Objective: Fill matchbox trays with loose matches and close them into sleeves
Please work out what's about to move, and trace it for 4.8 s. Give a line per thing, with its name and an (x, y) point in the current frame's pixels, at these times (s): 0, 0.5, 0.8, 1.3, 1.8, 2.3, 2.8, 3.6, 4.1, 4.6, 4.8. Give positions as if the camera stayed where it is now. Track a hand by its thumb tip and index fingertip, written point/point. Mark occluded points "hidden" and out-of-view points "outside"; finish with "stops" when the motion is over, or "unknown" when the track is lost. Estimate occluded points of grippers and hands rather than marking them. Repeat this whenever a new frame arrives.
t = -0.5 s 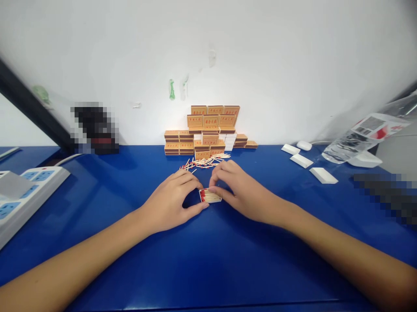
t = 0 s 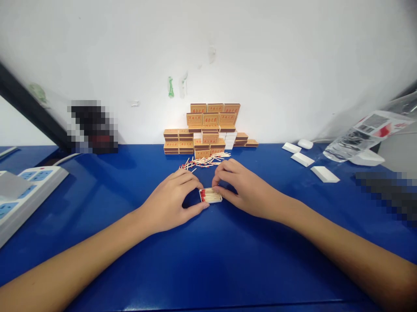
white matchbox tray full of matches: (211, 196) (210, 196) (209, 196) (210, 195) (210, 193) (212, 193) (212, 193) (223, 173) stops
orange matchbox sleeve: (242, 135) (242, 135) (242, 135) (242, 135) (243, 133) (210, 165) (202, 170) stops
left hand: (208, 204)/(205, 194) (208, 203)/(205, 193) (207, 203)/(205, 194) (207, 203)/(204, 193) (208, 205)/(205, 192) (205, 190)/(203, 158) (201, 181)/(195, 167) (199, 182)/(195, 164) (200, 181)/(197, 164) (201, 175)/(196, 164) (202, 175)/(197, 165)
right hand: (217, 187)/(215, 190) (216, 189)/(216, 192) (215, 190)/(215, 194) (227, 171)/(223, 174) (240, 131)/(250, 136) (215, 170)/(225, 179) (215, 202)/(218, 181) (227, 182)/(223, 169) (226, 177)/(223, 166) (222, 176)/(219, 167) (219, 174)/(215, 166)

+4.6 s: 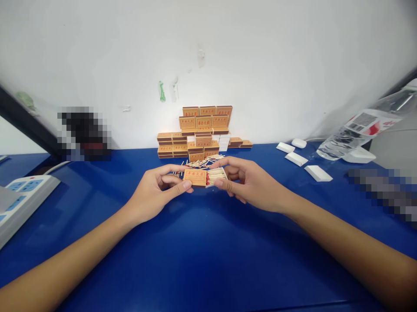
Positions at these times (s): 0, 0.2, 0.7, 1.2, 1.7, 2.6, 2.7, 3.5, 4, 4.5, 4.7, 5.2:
white matchbox tray full of matches: (216, 177) (216, 176) (217, 178) (220, 178) (220, 177) (207, 179) (200, 174) hidden hidden hidden hidden hidden
orange matchbox sleeve: (195, 177) (195, 176) (198, 179) (200, 180) (200, 180) (203, 180) (198, 174) (176, 152) (178, 144) stops
orange matchbox sleeve: (236, 140) (236, 140) (236, 140) (236, 140) (236, 140) (236, 140) (236, 140) (236, 140) (236, 140) (236, 140) (235, 138) (231, 157)
left hand: (192, 182)/(189, 169) (193, 182)/(190, 171) (196, 184)/(193, 173) (197, 187)/(194, 175) (198, 188)/(195, 175) (200, 190)/(196, 173) (196, 185)/(192, 169) (178, 160)/(175, 149) (175, 147)/(175, 140) (172, 152)/(171, 151) (175, 164)/(173, 169) (192, 184)/(188, 175)
right hand: (214, 182)/(211, 172) (211, 180)/(208, 171) (211, 175)/(208, 174) (211, 178)/(209, 175) (212, 177)/(208, 173) (221, 171)/(208, 156) (221, 170)/(206, 156) (214, 170)/(206, 157) (221, 165)/(216, 167) (236, 153)/(235, 157) (242, 136)/(244, 142) (237, 152)/(244, 164)

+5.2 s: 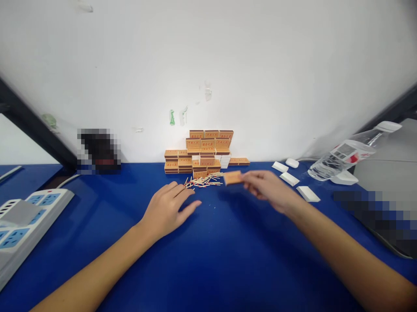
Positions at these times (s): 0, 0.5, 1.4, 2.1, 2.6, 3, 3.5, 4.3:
orange matchbox sleeve: (233, 178) (206, 210) (198, 206) hidden hidden hidden hidden hidden
white matchbox tray: (289, 179) (289, 179) (286, 178) (217, 215) (219, 214) (217, 216) (216, 218) (214, 215)
few red-tipped wooden matches: hidden hidden (223, 189) (223, 189) (224, 192) (227, 198) (215, 221) (213, 219)
left hand: (199, 204)/(195, 195) (205, 218)/(202, 205) (195, 211)/(194, 203) (210, 225)/(209, 207) (213, 223)/(216, 202) (213, 222)/(214, 209) (212, 225)/(215, 204) (210, 222)/(213, 205)
right hand: (238, 175)/(244, 185) (217, 185)/(218, 183) (281, 180)/(293, 183) (224, 194)/(227, 190) (228, 190)/(229, 194) (232, 197)/(235, 202) (223, 214)/(221, 217) (219, 216)/(220, 219)

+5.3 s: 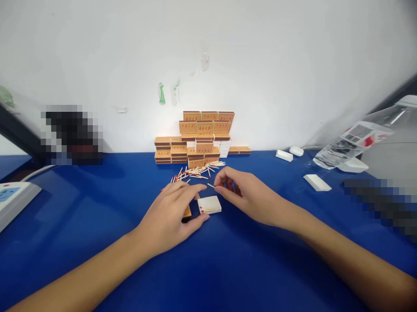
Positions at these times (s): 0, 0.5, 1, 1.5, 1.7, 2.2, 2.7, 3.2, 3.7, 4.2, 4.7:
red-tipped wooden match: (212, 186) (215, 186) (207, 207) (207, 211) hidden hidden hidden hidden hidden hidden hidden
red-tipped wooden match: hidden hidden hidden hidden hidden (214, 176) (206, 209) hidden hidden hidden hidden
red-tipped wooden match: hidden hidden hidden hidden hidden hidden hidden (221, 194) (211, 187) (212, 197) hidden
right hand: (217, 189)/(217, 189) (215, 189)/(209, 186) (206, 202)/(208, 204) (211, 208)/(207, 212) (215, 197)/(211, 201) (217, 174)/(214, 176) (214, 197)/(214, 204) (226, 192)/(231, 196) (211, 186)/(213, 188) (216, 190)/(219, 194) (213, 172)/(214, 173)

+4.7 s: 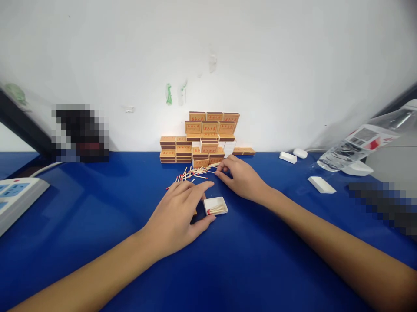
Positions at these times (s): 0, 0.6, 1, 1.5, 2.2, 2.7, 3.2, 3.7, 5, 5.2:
white matchbox tray: (216, 206) (212, 204) (210, 202) (210, 201) (209, 201) (220, 216) (210, 203) (211, 203) (215, 207) (215, 207)
few red-tipped wooden matches: hidden hidden hidden hidden hidden hidden hidden (219, 163) (218, 200) (213, 207)
left hand: (211, 214)/(215, 186) (209, 211)/(213, 181) (208, 208)/(210, 181) (207, 207)/(208, 179) (206, 206)/(207, 179) (215, 224)/(220, 200) (207, 213)/(208, 194) (207, 211)/(209, 187) (211, 216)/(215, 187) (210, 216)/(216, 187)
right hand: (217, 171)/(218, 172) (210, 178)/(210, 180) (208, 178)/(209, 177) (225, 178)/(221, 181) (219, 183)/(220, 185) (204, 181)/(199, 179) (216, 179)/(220, 184) (228, 162)/(227, 163) (224, 198)/(229, 202) (222, 203)/(221, 208)

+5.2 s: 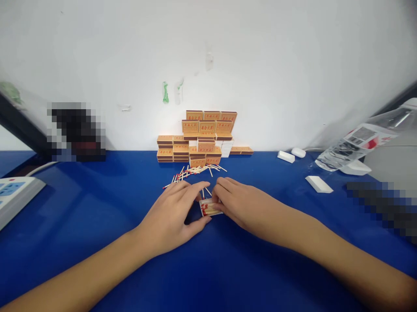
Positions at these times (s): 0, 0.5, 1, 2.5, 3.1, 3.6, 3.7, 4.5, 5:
few red-tipped wooden matches: hidden hidden hidden (215, 168) (212, 167) (221, 177) (219, 173) hidden hidden
left hand: (206, 215)/(212, 186) (207, 217)/(211, 187) (207, 220)/(213, 188) (206, 216)/(209, 183) (204, 213)/(207, 182) stops
right hand: (219, 202)/(217, 208) (213, 206)/(214, 210) (207, 189)/(212, 191) (221, 168)/(224, 167) (215, 166)/(217, 167) (230, 172)/(229, 178) (226, 174)/(226, 179) (237, 161)/(240, 165) (233, 159)/(235, 163)

